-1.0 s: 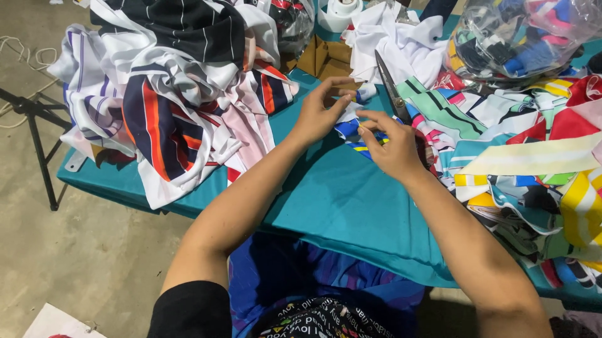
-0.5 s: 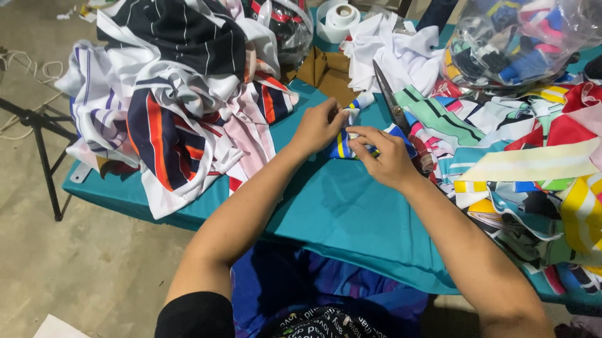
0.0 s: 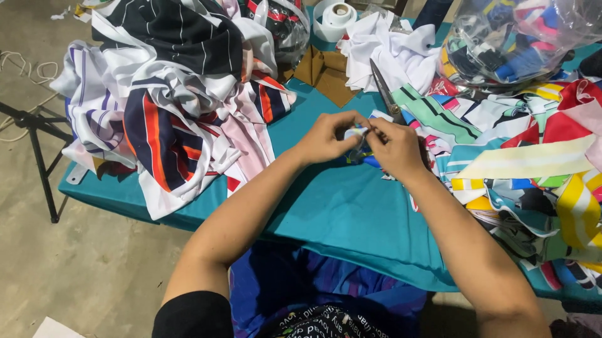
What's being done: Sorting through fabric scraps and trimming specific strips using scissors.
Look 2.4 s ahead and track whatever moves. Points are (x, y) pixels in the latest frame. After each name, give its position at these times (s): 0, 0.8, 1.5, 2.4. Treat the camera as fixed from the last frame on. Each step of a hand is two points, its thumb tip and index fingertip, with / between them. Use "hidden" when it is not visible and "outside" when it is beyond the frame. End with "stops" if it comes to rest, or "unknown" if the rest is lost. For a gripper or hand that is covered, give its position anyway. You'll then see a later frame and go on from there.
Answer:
light blue fabric strip with yellow stripe: (356, 134) (365, 108) (338, 122) (347, 137)
left hand: (358, 134)/(369, 129) (332, 112)/(338, 99) (349, 109)/(351, 97) (343, 101)/(336, 84)
right hand: (369, 128)/(363, 127) (415, 104)/(411, 107) (344, 136)/(365, 108) (351, 146)/(372, 160)

